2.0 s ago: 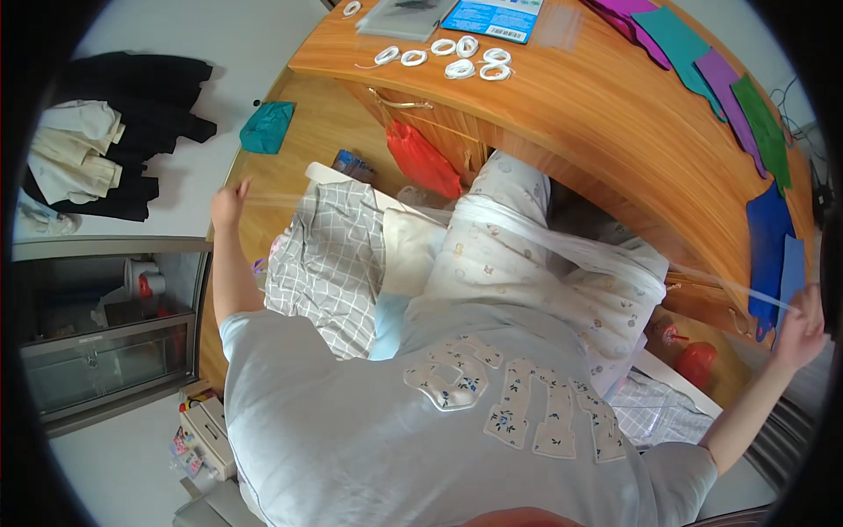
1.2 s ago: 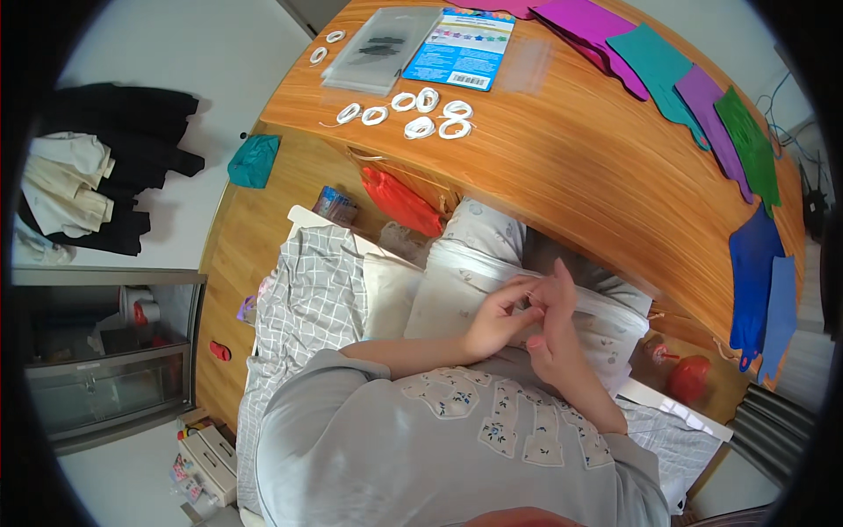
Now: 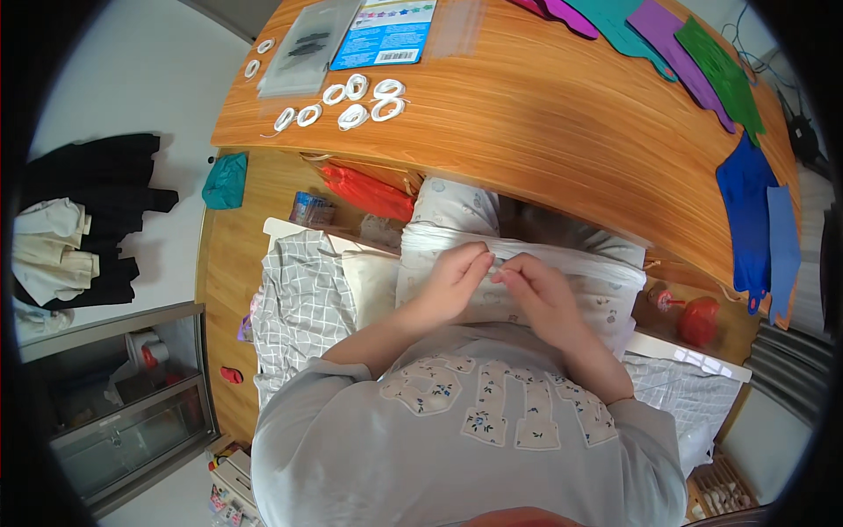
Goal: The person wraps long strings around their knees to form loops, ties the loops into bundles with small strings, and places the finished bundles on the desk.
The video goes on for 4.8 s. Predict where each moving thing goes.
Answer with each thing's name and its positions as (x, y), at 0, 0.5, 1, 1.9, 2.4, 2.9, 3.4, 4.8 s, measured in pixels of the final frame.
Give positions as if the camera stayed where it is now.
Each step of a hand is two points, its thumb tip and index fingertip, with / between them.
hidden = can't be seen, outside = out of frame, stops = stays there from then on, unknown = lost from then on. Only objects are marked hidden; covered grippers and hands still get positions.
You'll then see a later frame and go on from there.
white string: (495, 265) (478, 266) (468, 263) (500, 286) (470, 329) (507, 278) (474, 363) (494, 302)
left hand: (491, 259)/(483, 276) (451, 231)/(466, 251) (453, 244)/(491, 258) (484, 312)/(486, 304) (449, 310)/(475, 335) (507, 330)/(492, 314) (461, 360)/(470, 354) (486, 296)/(506, 309)
right hand: (505, 276)/(499, 277) (495, 278)/(495, 281) (498, 290)/(499, 300) (507, 325)/(509, 332) (518, 331)/(518, 336) (518, 336)/(516, 338) (522, 337)/(518, 338) (528, 330)/(528, 331)

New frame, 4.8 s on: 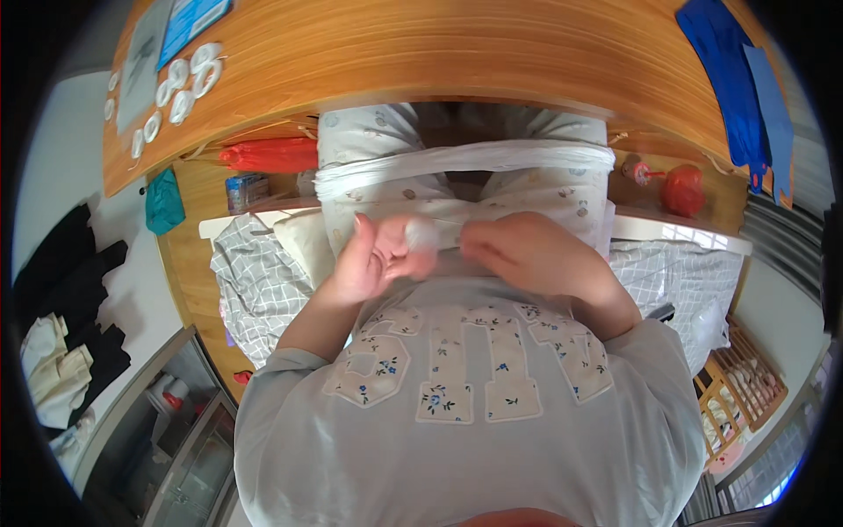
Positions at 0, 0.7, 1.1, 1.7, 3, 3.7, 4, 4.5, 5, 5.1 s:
white string: (420, 236) (413, 209) (421, 189) (426, 196) (439, 280) (456, 275) (436, 263) (160, 135) (161, 126) (161, 126)
left hand: (399, 237)/(439, 238) (383, 222)/(438, 213) (425, 214)/(443, 198) (445, 238)/(444, 192) (441, 288)/(441, 280) (447, 287)/(449, 282) (434, 270)/(435, 265) (176, 146)/(167, 139) (157, 159)/(146, 158) (258, 180)/(234, 171)
right hand: (475, 256)/(478, 256) (454, 235)/(453, 240) (434, 211)/(434, 219) (450, 212)/(452, 204) (438, 280)/(443, 276) (448, 281)/(456, 271) (448, 272)/(463, 265) (457, 238)/(472, 237) (549, 153)/(555, 149) (569, 148)/(572, 132)

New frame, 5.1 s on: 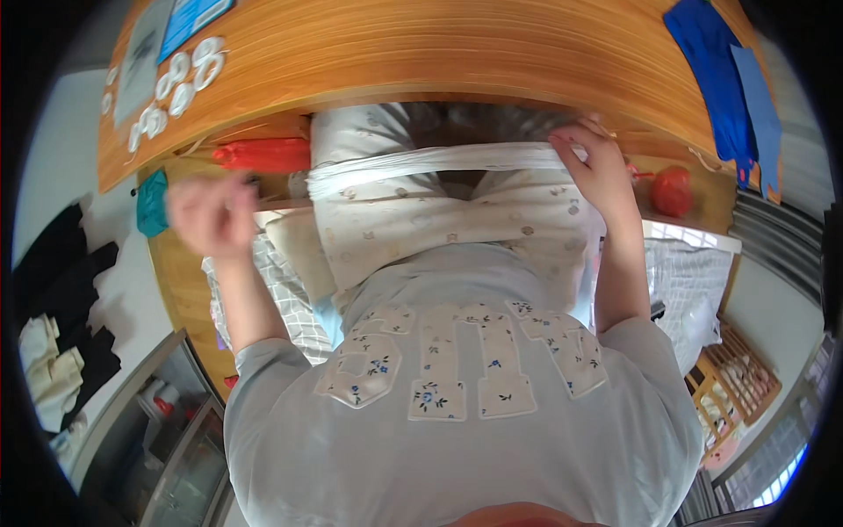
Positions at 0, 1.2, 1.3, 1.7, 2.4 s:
white string: hidden (583, 132) (584, 132) (538, 174) (705, 317)
left hand: (249, 180)/(226, 170) (563, 162)/(562, 131) (565, 159)/(562, 131) (468, 183)/(450, 188) (703, 229)/(673, 203)
right hand: (556, 146)/(559, 131) (591, 139)/(589, 136) (597, 141)/(594, 137) (617, 198)/(608, 173) (591, 415)/(530, 282)

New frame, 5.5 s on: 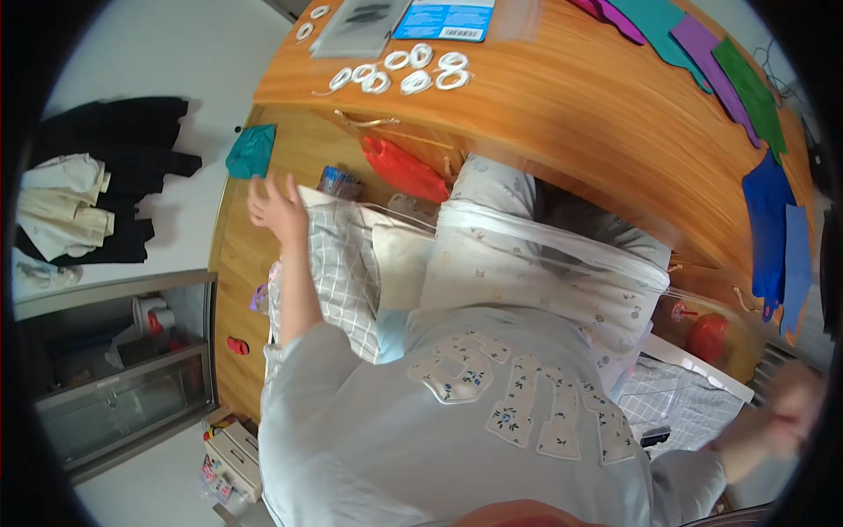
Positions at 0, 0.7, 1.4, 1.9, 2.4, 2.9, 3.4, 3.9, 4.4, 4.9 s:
white string: (507, 253) (572, 263) (544, 257) (522, 285) (545, 259) (529, 295) (557, 282) (532, 254) (526, 284) (537, 271)
left hand: (297, 183)/(281, 180) (559, 234)/(561, 252) (538, 244)/(540, 268) (521, 259)/(525, 287) (541, 284)/(527, 278) (508, 270)/(525, 294) (561, 259)/(541, 279) (496, 215)/(520, 249) (484, 268)/(512, 262) (502, 234)/(521, 271)

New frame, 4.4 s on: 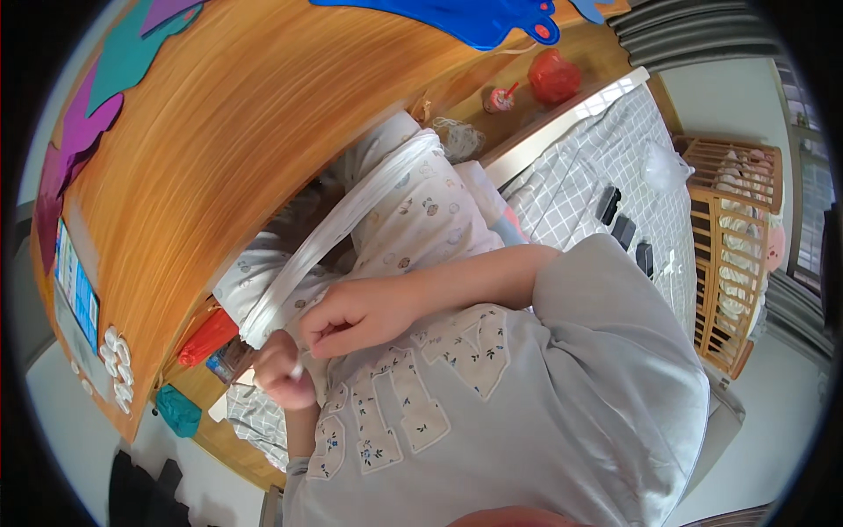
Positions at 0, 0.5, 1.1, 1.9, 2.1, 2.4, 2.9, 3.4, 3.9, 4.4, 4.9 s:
white string: (296, 372) (284, 365) (285, 294) (277, 294) (280, 309) (286, 332) (294, 292) (330, 316) (322, 324) (125, 418) (123, 421)
left hand: (268, 402)/(286, 353) (242, 379)/(286, 366) (305, 312)/(293, 295) (252, 286)/(260, 265) (251, 286)/(277, 263) (246, 326)/(268, 293) (310, 295)/(303, 278) (348, 322)/(341, 309) (330, 330)/(324, 327) (123, 421)/(123, 416) (156, 417)/(151, 433)
right hand: (321, 357)/(333, 349) (308, 354)/(322, 348) (308, 336)/(321, 328) (304, 328)/(317, 325) (307, 323)/(319, 321) (300, 312)/(308, 307) (318, 282)/(308, 276) (325, 327)/(321, 316) (330, 338)/(326, 329) (337, 308)/(333, 303) (342, 208)/(342, 203)

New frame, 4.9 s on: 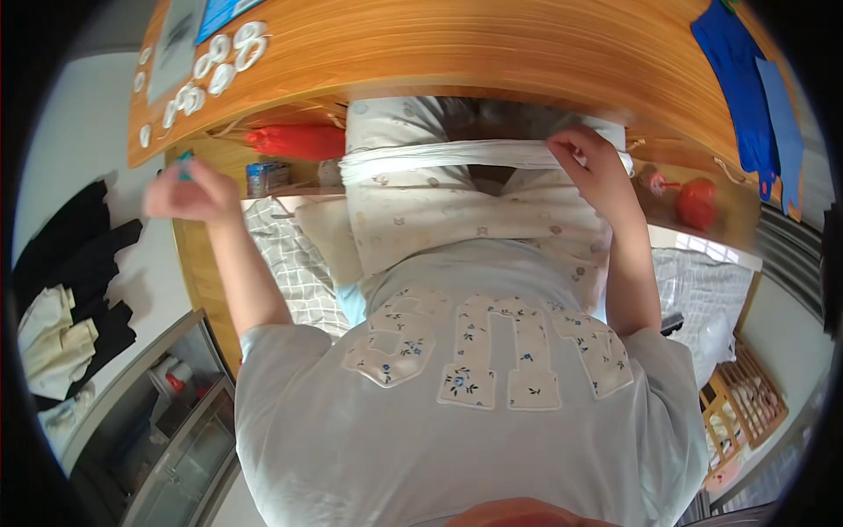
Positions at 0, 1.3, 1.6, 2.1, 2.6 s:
left hand: (197, 153)/(176, 163) (480, 137)/(472, 137) (481, 137)/(472, 135) (481, 143)/(472, 139) (479, 148)/(470, 140)
right hand: (558, 151)/(558, 148) (520, 138)/(518, 132) (503, 139)/(503, 135) stops

